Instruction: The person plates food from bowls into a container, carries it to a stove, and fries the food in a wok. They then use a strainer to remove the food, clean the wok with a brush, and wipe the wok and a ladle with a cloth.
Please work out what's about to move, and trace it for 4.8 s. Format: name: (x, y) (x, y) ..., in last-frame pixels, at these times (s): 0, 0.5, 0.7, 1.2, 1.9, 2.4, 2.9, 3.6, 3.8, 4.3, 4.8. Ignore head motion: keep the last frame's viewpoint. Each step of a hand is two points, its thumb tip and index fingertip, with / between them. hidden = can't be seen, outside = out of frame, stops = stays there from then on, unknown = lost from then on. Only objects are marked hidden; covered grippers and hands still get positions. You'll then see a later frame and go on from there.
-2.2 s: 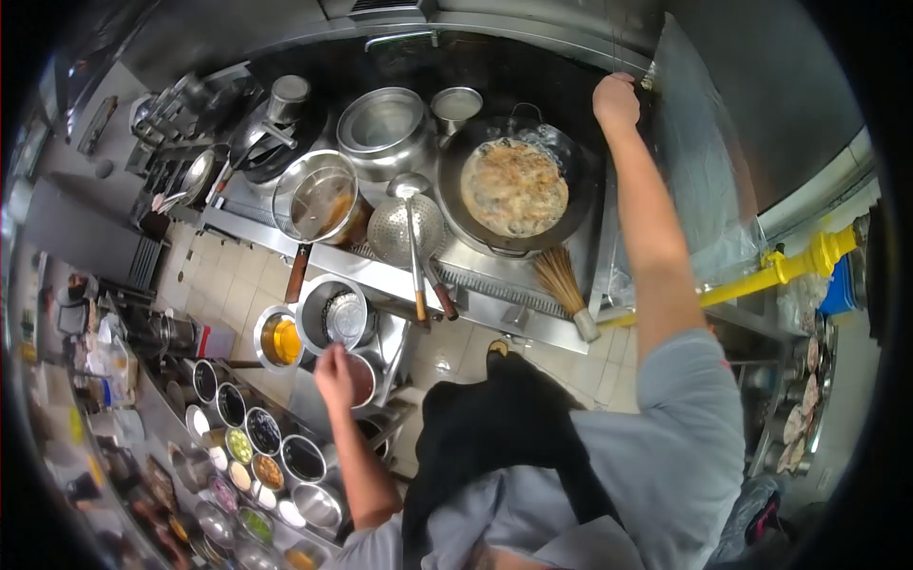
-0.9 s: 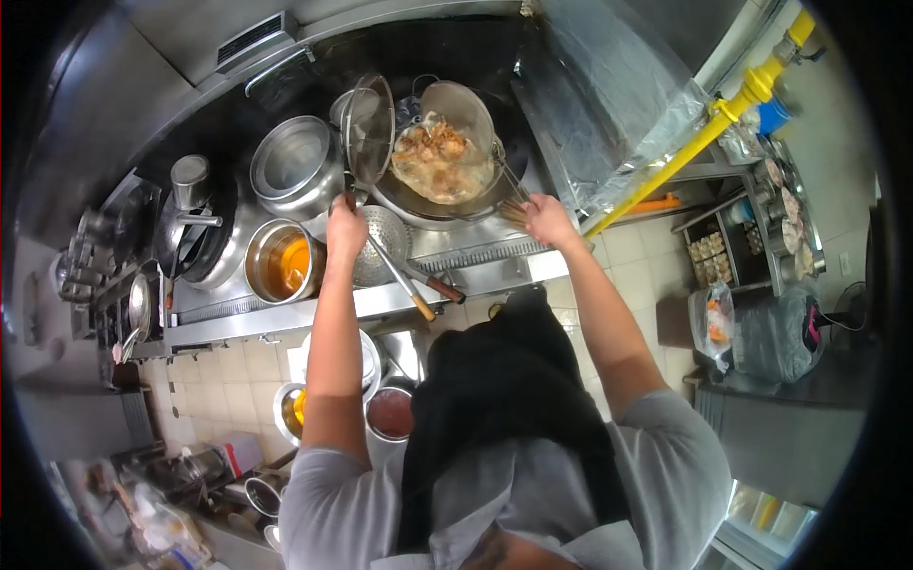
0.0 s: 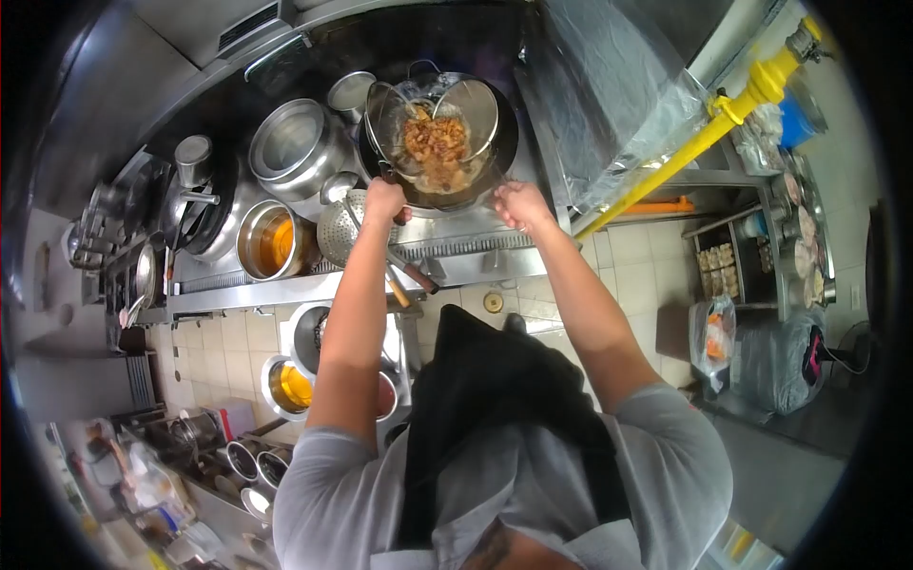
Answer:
wire strainer with wooden handle: (395, 130) (406, 121) (403, 111) (401, 112) (386, 113) (409, 123) (410, 124) (395, 126) (386, 118) (378, 113) (363, 115)
fine mesh skimmer with metal handle: (465, 120) (453, 109) (457, 109) (476, 130) (461, 132) (429, 98) (423, 79) (532, 84) (532, 85) (468, 92) (450, 130)
fried meat pieces: (435, 141) (453, 136) (454, 144) (439, 143) (447, 136) (426, 110) (418, 120) (396, 126) (389, 116) (382, 110) (365, 110)
left hand: (396, 183)/(396, 184) (389, 185)/(388, 182) (376, 176)/(376, 175) (395, 170)/(399, 180) (370, 178)/(368, 177) (422, 181)/(426, 181) (419, 186)/(424, 183) (394, 198)/(399, 195) (385, 195)/(390, 192) (361, 175)/(365, 176) (347, 184)/(353, 182)
right hand: (501, 185)/(497, 192) (515, 174)/(516, 175) (528, 170)/(525, 171) (512, 188)/(510, 198) (508, 190)/(504, 198) (480, 191)/(478, 194) (508, 194)/(508, 186) (551, 162)/(550, 160) (558, 167)/(557, 163) (531, 151)/(532, 160) (544, 174)/(551, 185)

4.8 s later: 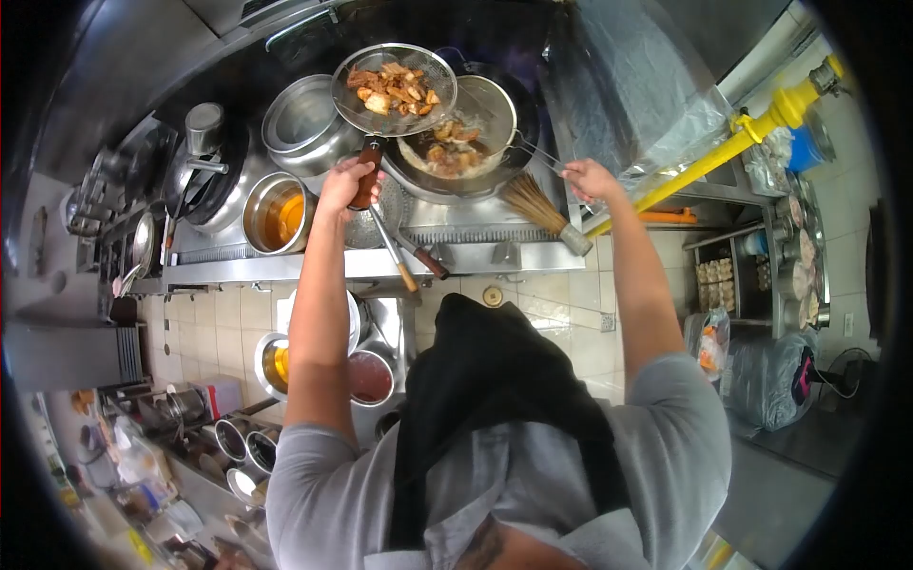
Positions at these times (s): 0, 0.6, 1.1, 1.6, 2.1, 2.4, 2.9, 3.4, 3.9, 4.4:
wire strainer with wooden handle: (394, 91) (375, 118) (358, 120) (357, 123) (385, 114) (419, 111) (442, 105) (410, 102) (368, 87) (361, 108)
fine mesh skimmer with metal handle: (476, 117) (472, 131) (446, 132) (438, 141) (440, 75) (430, 65) (471, 29) (541, 67) (464, 101) (463, 118)
fried meat pieces: (392, 88) (374, 116) (357, 119) (354, 121) (392, 109) (421, 106) (444, 96) (413, 96) (369, 83) (361, 102)
left hand: (371, 159)/(376, 158) (361, 193)/(365, 188) (344, 194)/(349, 191) (338, 199)/(344, 195) (374, 184)/(378, 181) (411, 180)/(415, 177) (450, 180)/(453, 176) (411, 177)/(416, 175) (360, 163)/(367, 161) (356, 186)/(363, 182)
right hand: (565, 169)/(571, 181) (536, 194)/(541, 207) (503, 192)/(508, 205) (508, 198)/(501, 204) (519, 172)/(517, 177) (521, 174)/(522, 157) (572, 146)/(569, 132) (573, 149)/(573, 142) (518, 164)/(516, 165) (549, 191)/(543, 193)

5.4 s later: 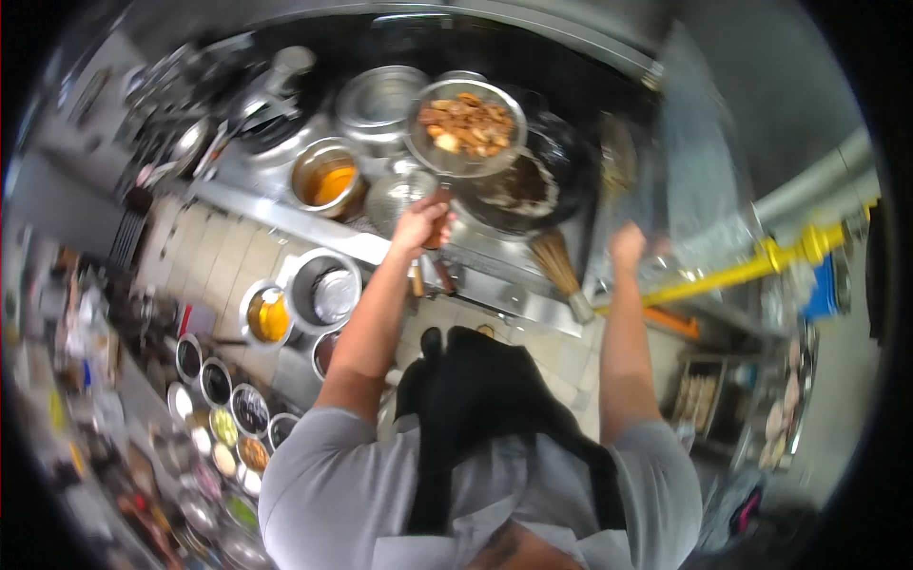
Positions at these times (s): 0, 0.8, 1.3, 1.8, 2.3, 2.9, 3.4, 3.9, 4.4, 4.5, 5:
wire strainer with wooden handle: (465, 128) (328, 143) (316, 167) (316, 167) (316, 167) (316, 167) (316, 167) (317, 168) (291, 139) (283, 122) (306, 136)
fine mesh skimmer with metal handle: (618, 152) (370, 203) hidden hidden hidden hidden hidden hidden (317, 191) stops
fried meat pieces: (465, 125) (325, 138) (315, 168) (315, 168) (315, 168) (315, 168) (315, 168) (315, 168) (288, 137) (279, 120) (300, 130)
left hand: (445, 201)/(448, 198) (315, 205)/(321, 206) (303, 276)/(318, 284) (409, 538)/(414, 524) outside outside outside (430, 547)/(436, 553) (449, 519)/(455, 525) (450, 518)/(455, 523) (450, 512)/(456, 517)
right hand: (623, 225)/(622, 227) (367, 226)/(362, 230) (315, 244)/(334, 234) (314, 249)/(329, 233) (272, 325)/(283, 300) (276, 393)/(278, 368) (287, 318)/(306, 309) (317, 240)/(326, 237) (319, 198)/(320, 199) (321, 196)/(321, 197) (344, 199)/(346, 198)

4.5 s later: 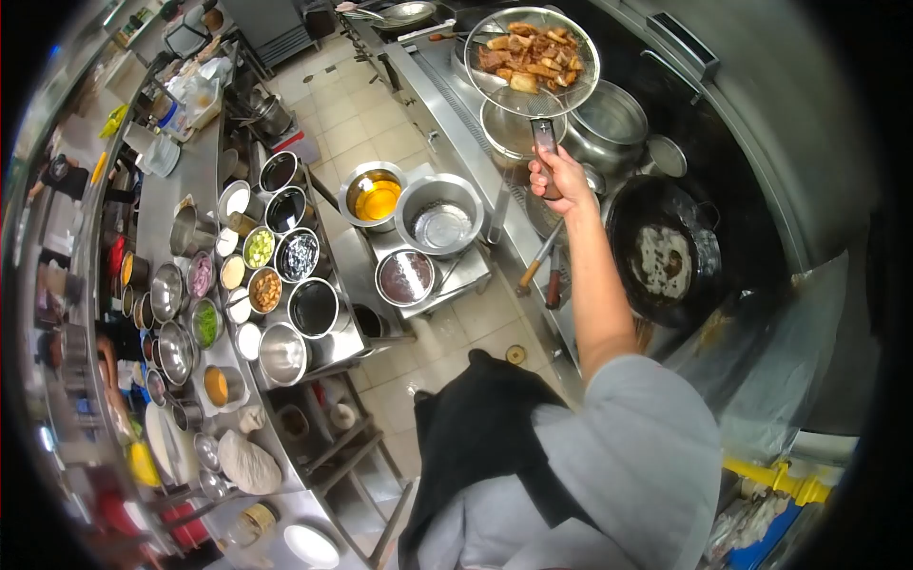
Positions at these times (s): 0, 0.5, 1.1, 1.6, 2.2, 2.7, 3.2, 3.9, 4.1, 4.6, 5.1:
wire strainer with wooden handle: (532, 63) (538, 88) (534, 111) (534, 115) (536, 113) (532, 97) (539, 49) (395, 156) (303, 340) (310, 527) (299, 536)
fried meat pieces: (531, 58) (539, 80) (537, 108) (532, 112) (535, 112) (533, 97) (537, 48) (371, 198) (288, 385) (306, 547) (299, 561)
left hand: (374, 473)/(372, 480) (378, 469)/(377, 476) (380, 480)/(381, 487) (389, 497)/(394, 502) (395, 500)/(397, 501) (400, 494)/(400, 495) (400, 483)/(401, 482) (355, 557)/(361, 550) (328, 564)/(334, 564) outside outside
right hand: (540, 148)/(539, 148) (549, 166)/(550, 166) (553, 172)/(553, 172) (554, 165)/(555, 166) (556, 174)/(555, 175) (561, 147)/(560, 150) (571, 128)/(564, 131) (492, 296)/(480, 267) (388, 442)/(381, 428) outside/(344, 566) outside

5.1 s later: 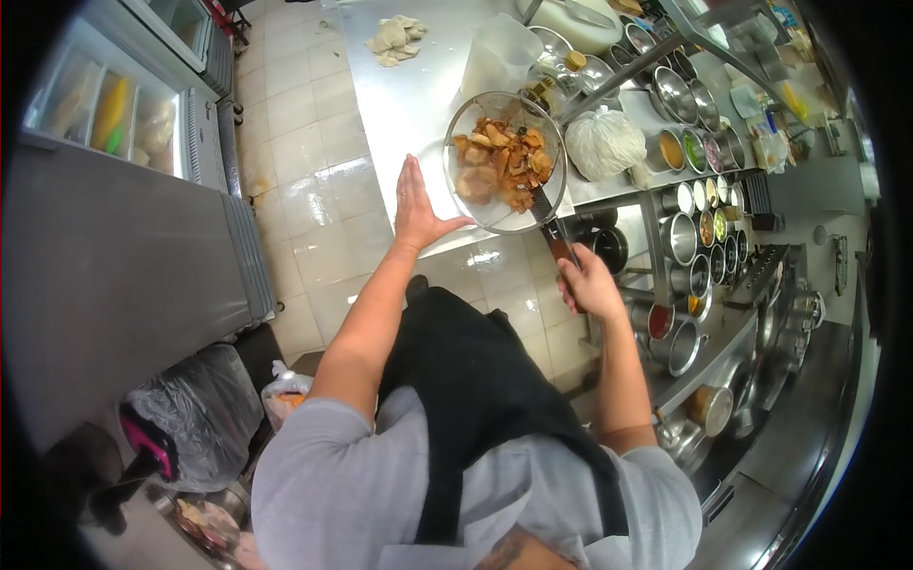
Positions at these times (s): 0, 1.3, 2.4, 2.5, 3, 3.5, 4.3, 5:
wire strainer with wooden handle: (505, 162) (495, 148) (491, 147) (493, 142) (483, 146) (502, 136) (782, 343) (722, 418)
fried meat pieces: (501, 164) (470, 169) (458, 177) stops
left hand: (471, 219)/(413, 155) (489, 226)/(437, 167) (475, 221)/(418, 160) (472, 216)/(412, 161) (460, 207)/(402, 170) (415, 191)/(393, 175) (529, 321)/(540, 308) (543, 314)/(532, 317)
right hand: (563, 257)/(566, 263) (567, 244)/(572, 238) (574, 245)/(577, 230) (577, 242)/(581, 227) (570, 243)/(573, 233) (579, 246)/(584, 230) (731, 401)/(731, 392) (706, 409)/(699, 409)

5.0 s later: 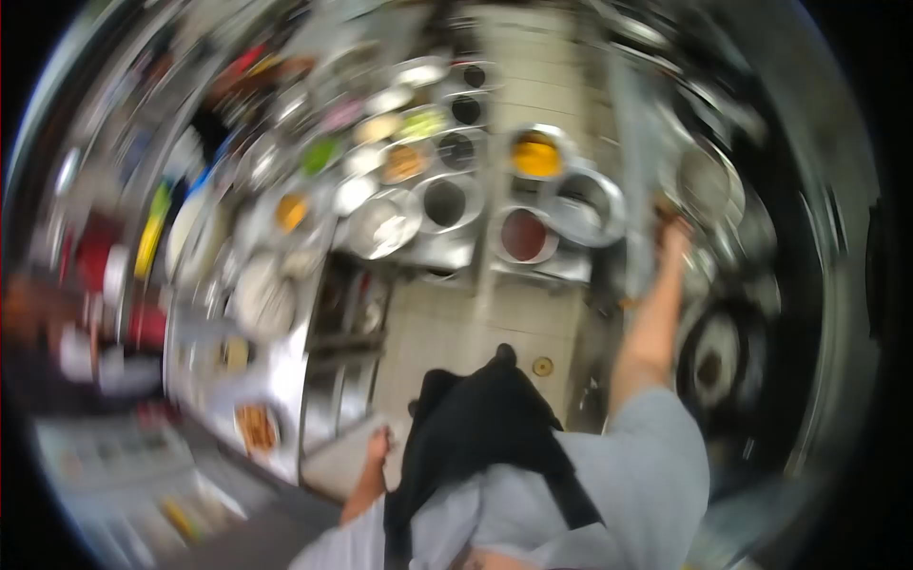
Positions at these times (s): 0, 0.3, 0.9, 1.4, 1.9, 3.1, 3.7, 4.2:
wire strainer with wooden handle: (708, 185) (689, 190) (689, 190) (689, 190) hidden hidden hidden hidden
white serving bowl: (258, 427) (258, 427) (257, 426) (252, 431) (213, 443) (116, 355) (110, 295) (110, 254)
fried meat pieces: (257, 426) (257, 426) (256, 426) (251, 430) (212, 442) (116, 354) (110, 294) (110, 254)
left hand: (384, 419)/(389, 423) (279, 471)/(288, 463) (255, 453)/(262, 449) (243, 451)/(249, 452) (200, 454)/(207, 455) (105, 366)/(113, 356) (96, 300)/(104, 292) (99, 264)/(108, 255)
right hand: (676, 217)/(673, 223) (502, 250)/(501, 242) (241, 388)/(236, 387) (239, 386)/(240, 385) (207, 427)/(212, 419) (119, 355)/(120, 352) (111, 299)/(113, 296) (124, 230)/(128, 229)

